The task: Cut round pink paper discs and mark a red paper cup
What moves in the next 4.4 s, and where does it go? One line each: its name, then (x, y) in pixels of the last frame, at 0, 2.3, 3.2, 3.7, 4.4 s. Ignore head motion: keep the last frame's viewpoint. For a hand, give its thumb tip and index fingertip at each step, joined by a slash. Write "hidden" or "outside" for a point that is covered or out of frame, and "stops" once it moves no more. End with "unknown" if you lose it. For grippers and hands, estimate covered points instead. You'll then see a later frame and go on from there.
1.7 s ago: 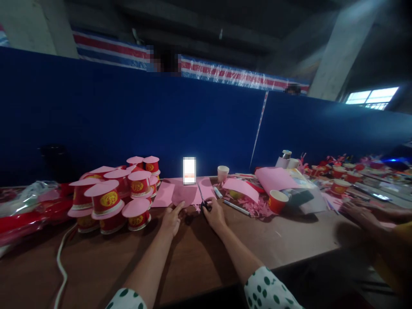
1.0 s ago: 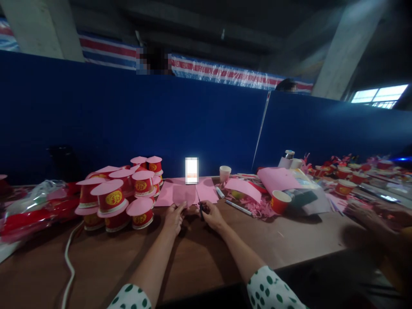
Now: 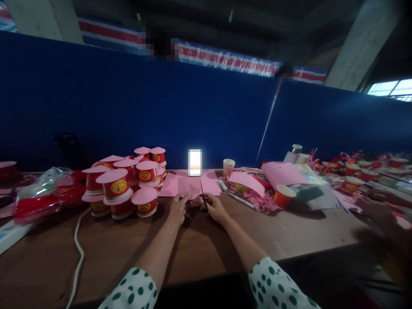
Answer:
black-handled scissors: (204, 198) (212, 192) (207, 195) stops
right hand: (201, 201)/(200, 197) (209, 191)/(209, 191) (206, 199)/(204, 192) stops

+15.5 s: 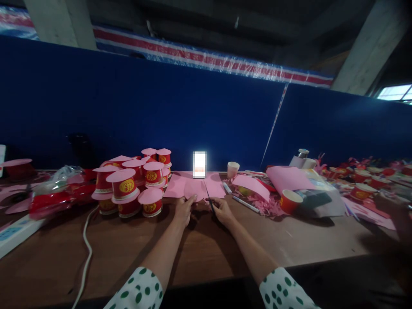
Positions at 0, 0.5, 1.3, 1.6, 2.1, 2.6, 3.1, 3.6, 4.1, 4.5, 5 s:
black-handled scissors: (210, 200) (209, 200) (210, 199) (210, 200) (210, 200) (210, 199) (209, 199) (209, 200) (210, 200) (216, 197) (219, 187)
pink paper disc: (196, 191) (195, 190) (196, 191) (196, 191) (196, 191) (196, 191) (195, 191) (195, 191) (195, 191) (194, 190) (194, 181)
left hand: (198, 195)/(195, 195) (196, 194)/(194, 194) (198, 195)/(195, 194) (198, 195)/(196, 195) (198, 195)/(195, 194) (197, 195)/(195, 194) (196, 194)/(194, 194) (196, 194)/(194, 194) (196, 194)/(193, 194) (196, 193)/(193, 193) (199, 184)/(194, 184)
right hand: (207, 204)/(204, 200) (207, 205)/(204, 201) (207, 204)/(205, 199) (207, 204)/(205, 200) (207, 204)/(204, 199) (207, 204)/(204, 200) (208, 204)/(204, 200) (207, 204)/(204, 201) (207, 205)/(205, 203) (213, 195)/(210, 196) (215, 185)/(215, 186)

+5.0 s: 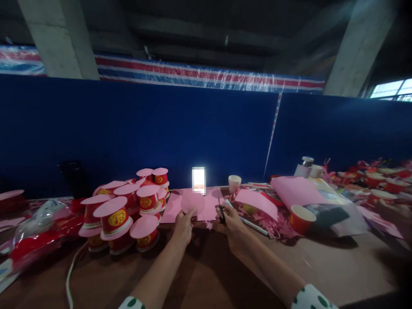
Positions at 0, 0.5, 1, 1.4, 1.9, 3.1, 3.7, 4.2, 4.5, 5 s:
pink paper disc: (192, 205) (201, 208) stops
left hand: (198, 208)/(193, 207) (203, 211)/(200, 214) (202, 212)/(199, 210) (203, 213)/(200, 211) (202, 211)/(201, 210) (201, 211)/(201, 212) (200, 211)/(198, 211) (201, 210)/(201, 208) stops
right hand: (216, 209)/(216, 208) (214, 220)/(213, 215) (216, 220)/(212, 217) (216, 221)/(212, 218) (216, 221)/(212, 219) (215, 222)/(211, 219) (218, 216)/(215, 215) (216, 221)/(213, 217) stops

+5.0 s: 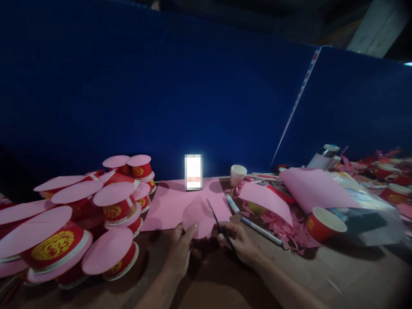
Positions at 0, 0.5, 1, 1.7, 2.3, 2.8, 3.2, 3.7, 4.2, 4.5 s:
black-handled scissors: (218, 223) (220, 221) (220, 220) (220, 220) (221, 221) (224, 220) (226, 218) (226, 217) (226, 217) (221, 218)
right hand: (219, 235)/(213, 232) (219, 230)/(214, 225) (220, 230)/(216, 226) (220, 231)/(216, 227) (220, 231)/(215, 227) (221, 228)/(231, 229) (224, 222)/(226, 229) (226, 221)/(225, 228) (224, 223)/(226, 216) (221, 226)/(220, 216)

